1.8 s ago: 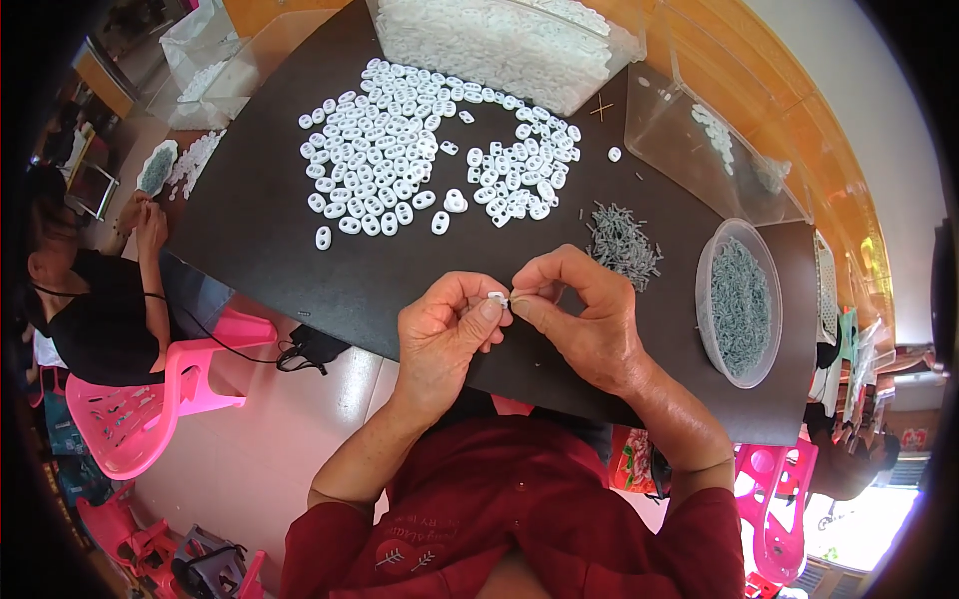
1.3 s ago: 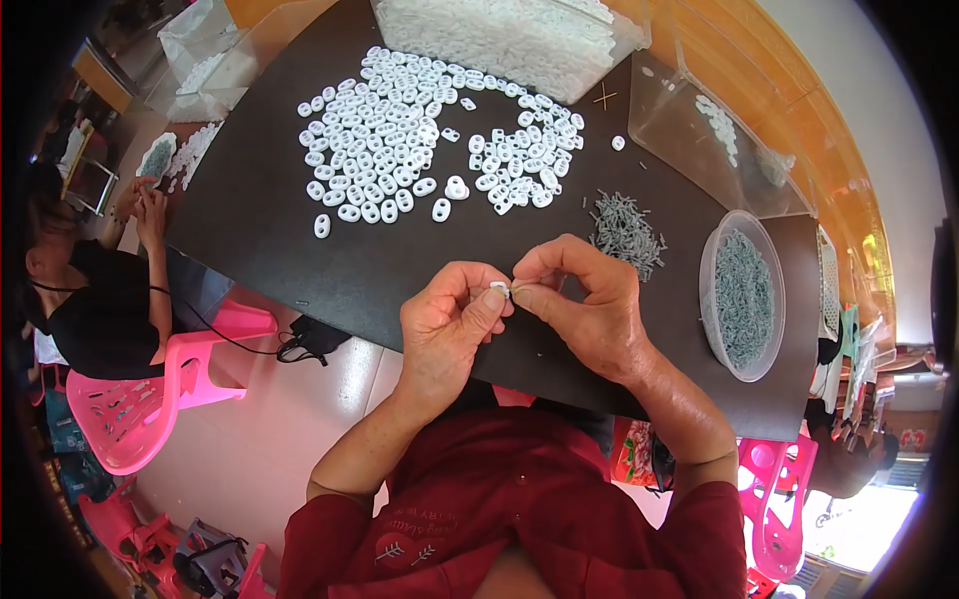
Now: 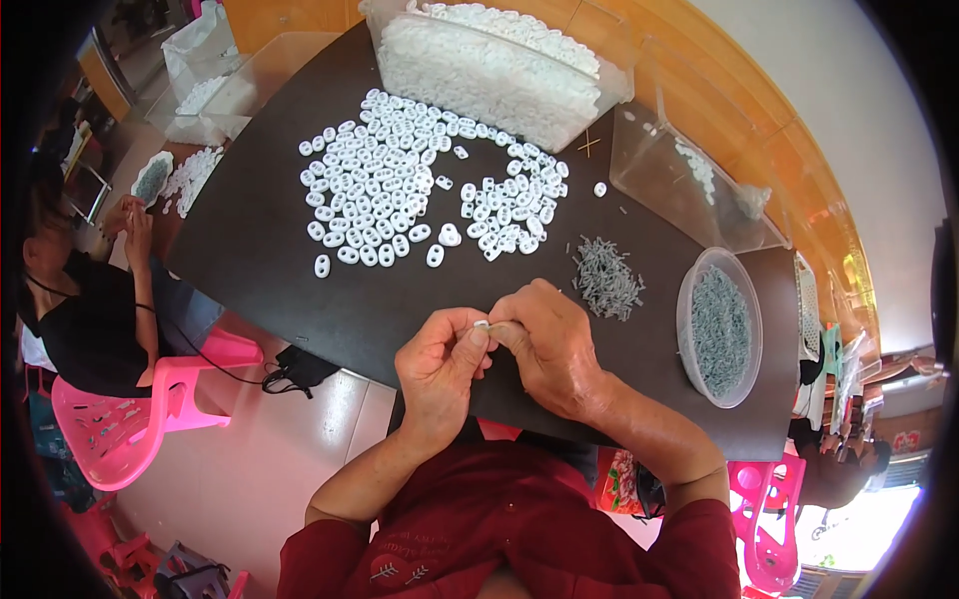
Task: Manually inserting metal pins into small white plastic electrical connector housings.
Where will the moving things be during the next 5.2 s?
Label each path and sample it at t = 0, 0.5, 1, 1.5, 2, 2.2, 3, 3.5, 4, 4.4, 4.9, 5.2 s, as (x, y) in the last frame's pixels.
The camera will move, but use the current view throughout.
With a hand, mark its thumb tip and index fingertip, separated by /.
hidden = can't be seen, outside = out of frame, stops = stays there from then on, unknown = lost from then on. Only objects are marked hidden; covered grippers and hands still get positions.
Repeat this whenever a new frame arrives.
small white plastic connector insert: (481, 323) (476, 317) (469, 313) (488, 317) (482, 330) (487, 335) (489, 336) (486, 334) (483, 331) (486, 334) (498, 345) (494, 346)
white oval two-hole connector housing: (599, 189) (579, 231) (555, 278) (527, 335) (532, 331) (525, 330) (517, 321) (508, 321) (494, 327) (495, 327) (499, 335) (496, 335)
right hand: (497, 326)/(501, 323) (606, 192)/(602, 185) (564, 265)/(553, 259) (528, 331)/(515, 315) (533, 330)/(530, 316) (529, 329)/(528, 316) (531, 318)/(520, 303) (522, 320)/(516, 302) (512, 331)/(503, 314) (501, 348)/(500, 310) stops

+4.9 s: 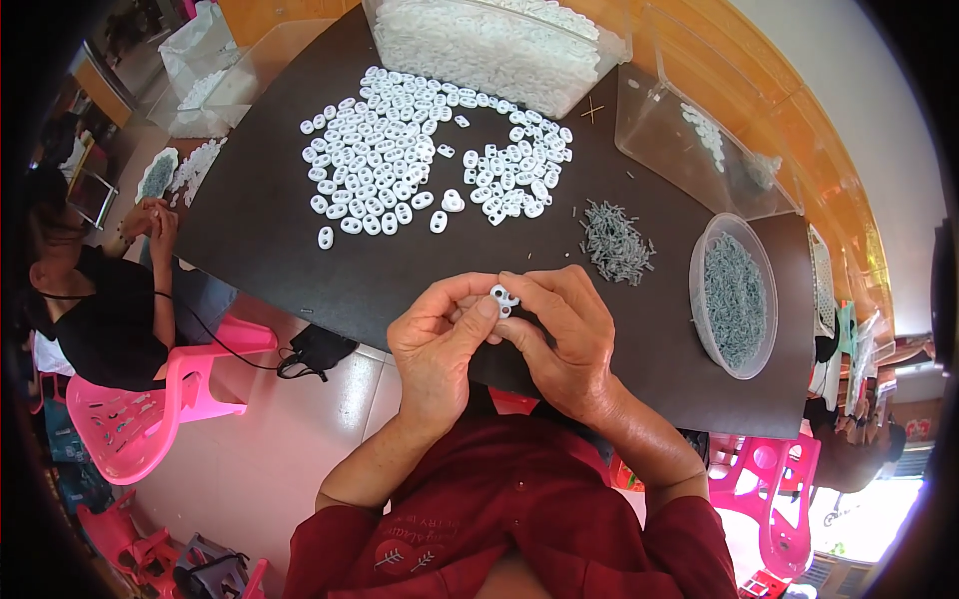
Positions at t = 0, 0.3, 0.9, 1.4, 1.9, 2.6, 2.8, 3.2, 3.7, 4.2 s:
small white plastic connector insert: (505, 310) (501, 311) (492, 316) (487, 321) (486, 314) (484, 321) (480, 324) (480, 325) (490, 316) hidden
white oval two-hole connector housing: (503, 297) (501, 296) (491, 305) (486, 308) (483, 301) (482, 310) (478, 313) (478, 317) (491, 312) hidden
left hand: (488, 303)/(493, 277) (487, 304)/(492, 278) (481, 312)/(483, 280) (468, 313)/(477, 288) (465, 312)/(471, 279) (469, 322)/(473, 289) (465, 322)/(467, 294) (468, 326)/(467, 295) (475, 317)/(477, 291) (475, 267)/(471, 244)
right hand: (513, 316)/(511, 278) (505, 317)/(507, 280) (491, 324)/(497, 284) (482, 329)/(496, 293) (482, 327)/(493, 285) (480, 327)/(493, 296) (478, 327)/(489, 298) (480, 327)/(489, 304) (499, 315)/(504, 298) (781, 112)/(782, 98)

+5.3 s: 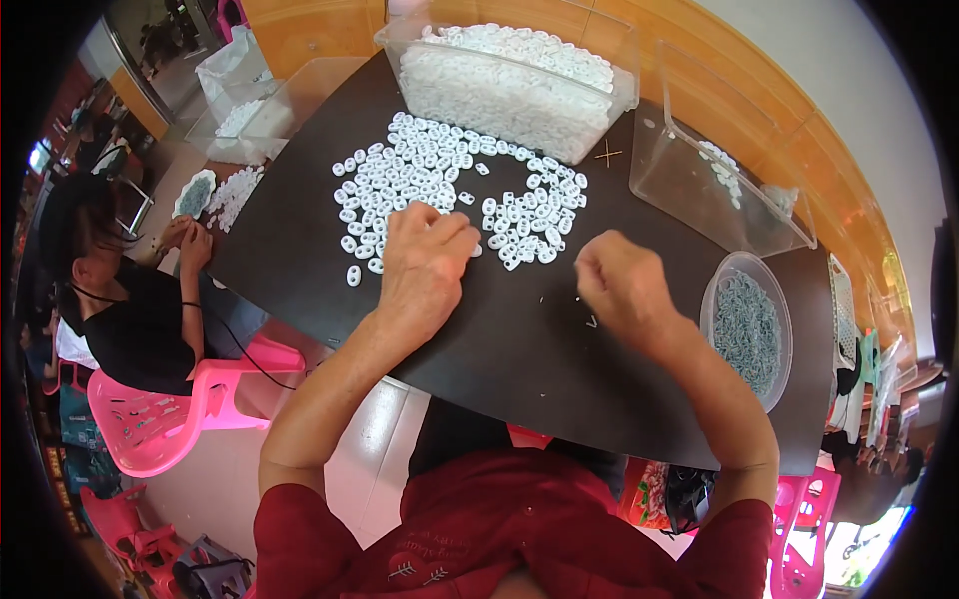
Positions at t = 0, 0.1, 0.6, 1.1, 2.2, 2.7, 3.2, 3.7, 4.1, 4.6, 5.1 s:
small white plastic connector insert: (466, 198) (466, 198) (481, 222) (500, 254) (513, 317) (514, 322) (517, 319) (497, 321) (442, 319) (468, 322) (490, 331)
grey metal pin: hidden hidden hidden (548, 303) (528, 324) (522, 329) (523, 321) (508, 321) (452, 315) (480, 320) (501, 327)
white oval two-hole connector housing: (459, 264) (459, 264) (459, 264) (459, 264) (459, 264) (459, 264) (459, 264) (459, 264) (478, 280) (507, 303) (523, 318)
left hand: (453, 250)/(470, 236) (462, 244)/(481, 233) (474, 191)/(476, 191) (495, 238)/(497, 238) (510, 319)/(516, 317) (514, 325)/(520, 321) (511, 320)/(519, 309) (493, 320)/(499, 312) (431, 319)/(438, 309) (464, 326)/(468, 306) (486, 337)/(487, 313)
right hand: (592, 257)/(598, 259) (578, 277)/(583, 279) (575, 296)/(572, 291) (557, 315)/(553, 304) (537, 333)/(537, 304) (528, 333)/(526, 305) (530, 327)/(529, 308) (527, 314)/(520, 307) (459, 265)/(479, 260) (514, 301)/(507, 291) (535, 314)/(524, 301)

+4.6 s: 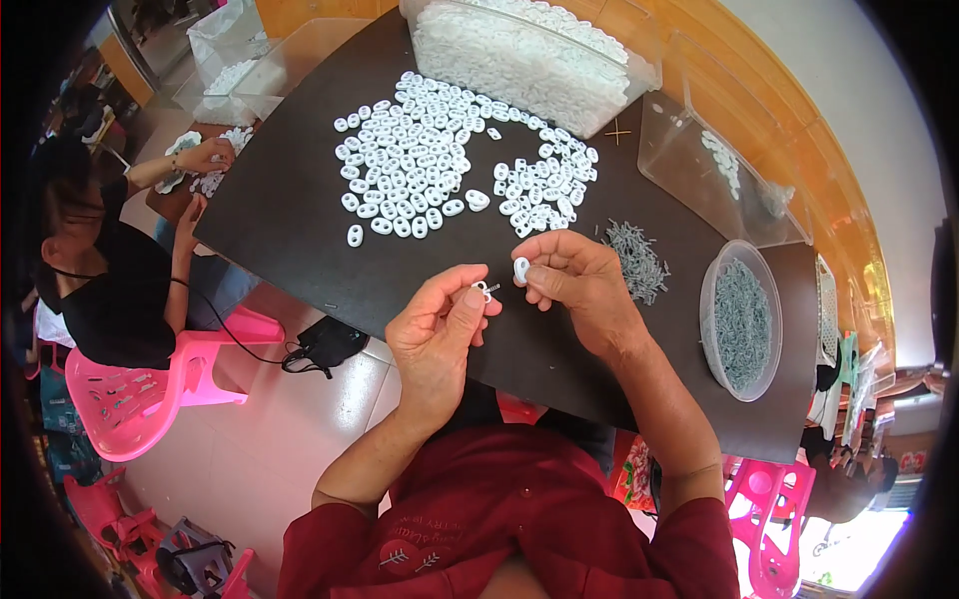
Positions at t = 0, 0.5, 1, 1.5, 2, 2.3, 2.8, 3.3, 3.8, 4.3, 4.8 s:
small white plastic connector insert: (481, 289) (505, 299) (501, 282) (513, 298) (510, 300) (509, 299) (510, 295) (510, 296) (521, 301) stops
grey metal pin: (493, 288) (517, 295) (510, 273) (526, 293) (522, 296) (521, 295) hidden hidden hidden hidden hidden
white oval two-hole connector housing: (520, 271) (539, 287) (524, 306) (543, 284) (534, 285) (531, 284) (521, 286) stops
left hand: (476, 292)/(480, 272) (501, 304)/(502, 279) (495, 283)/(499, 266) (510, 304)/(511, 280) (509, 307)/(508, 283) (508, 306)/(507, 286) (510, 302)/(501, 268) (503, 295)/(499, 265) (507, 298)/(512, 280) (507, 301)/(510, 271) (506, 302)/(512, 270)
right hand: (527, 270)/(519, 259) (549, 284)/(537, 270) (534, 298)/(524, 288) (554, 285)/(543, 268) (546, 286)/(536, 271) (544, 288)/(536, 269) (536, 294)/(529, 278) (525, 313)/(527, 276) (531, 305)/(533, 272) (524, 311)/(531, 276) (520, 311)/(526, 281)

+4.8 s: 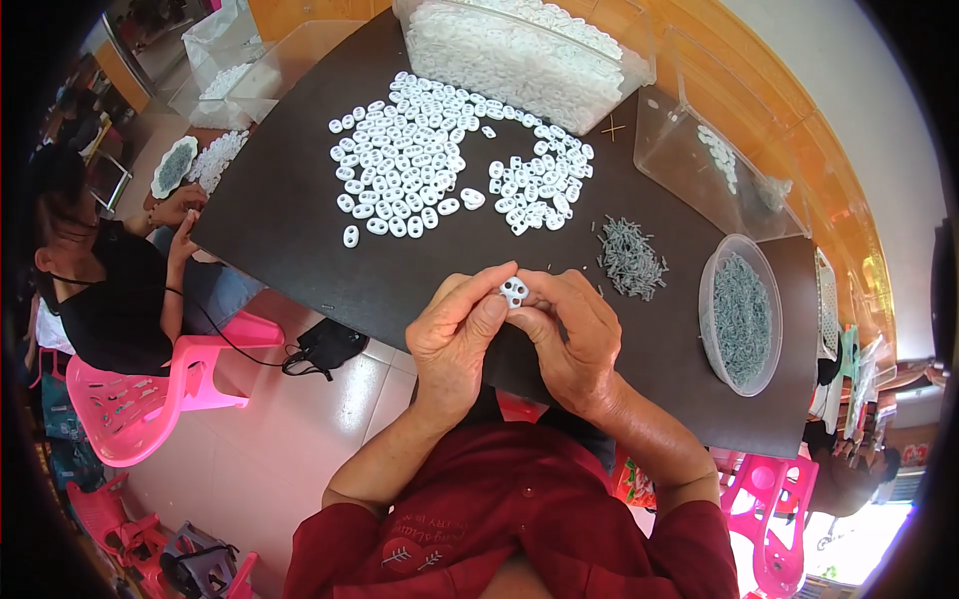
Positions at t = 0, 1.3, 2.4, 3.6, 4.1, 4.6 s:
small white plastic connector insert: (512, 301) (503, 317) (497, 321) hidden hidden hidden
white oval two-hole connector housing: (514, 289) (503, 308) (499, 316) hidden hidden hidden
small white plastic connector insert: (470, 204) (470, 204) (470, 204) hidden (520, 259) (533, 275)
left hand: (502, 299)/(508, 267) (491, 316)/(496, 290) (481, 319)/(491, 299) (507, 234)/(510, 233) (497, 253)/(513, 240) (509, 287)/(522, 282)
right hand: (517, 308)/(522, 277) (504, 317)/(514, 297) (502, 317)/(509, 305) (702, 193)/(700, 177) (573, 263)/(571, 251) (623, 296)/(621, 284)

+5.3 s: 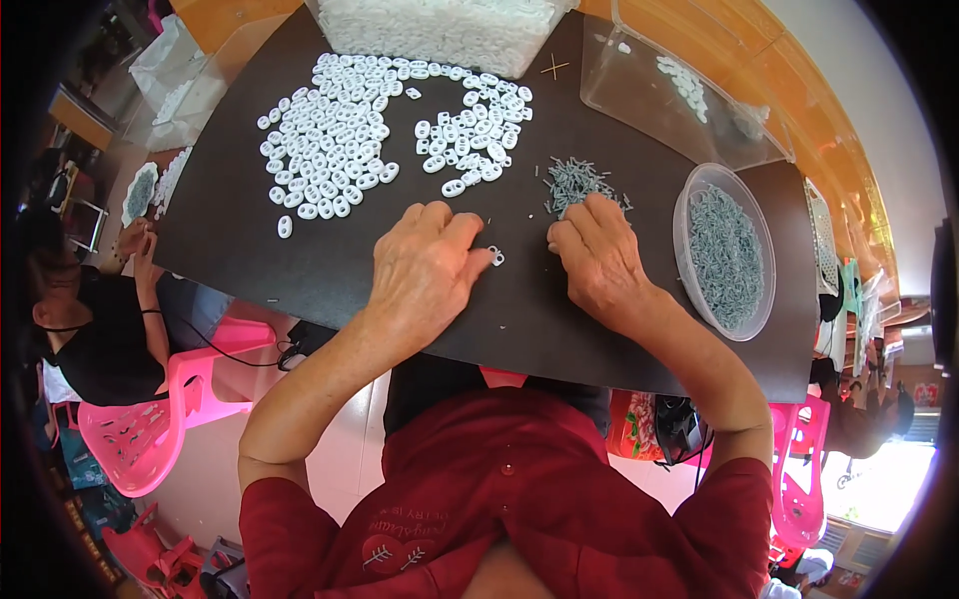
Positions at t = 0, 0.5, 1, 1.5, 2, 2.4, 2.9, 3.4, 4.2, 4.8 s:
small white plastic connector insert: (496, 256) (532, 251) (512, 256) (487, 262) (490, 266) (484, 266) (481, 264) (471, 257) (422, 239) (443, 257)
grey metal pin: hidden hidden hidden (506, 272) (499, 273) (494, 270) (492, 266) (483, 258) (435, 237) (457, 250)
white oval two-hole connector housing: (453, 187) (453, 187) (453, 187) (453, 187) (453, 187) (453, 187) (453, 187) (453, 187) (446, 196) (472, 239)
left hand: (473, 256)/(475, 239) (502, 257)/(503, 245) (511, 263)/(519, 248) (487, 263)/(490, 252) (489, 266)/(490, 262) (486, 268)/(489, 262) (481, 267)/(481, 262) (472, 262)/(475, 253) (414, 237)/(417, 235) (445, 256)/(444, 243)
right hand: (562, 245)/(563, 242) (571, 249)/(568, 242) (582, 260)/(583, 245) (519, 278)/(523, 256) (511, 276)/(516, 257) (508, 274)/(513, 255) (503, 269)/(504, 250) (497, 261)/(496, 254) (470, 196)/(459, 191) (488, 239)/(479, 222)

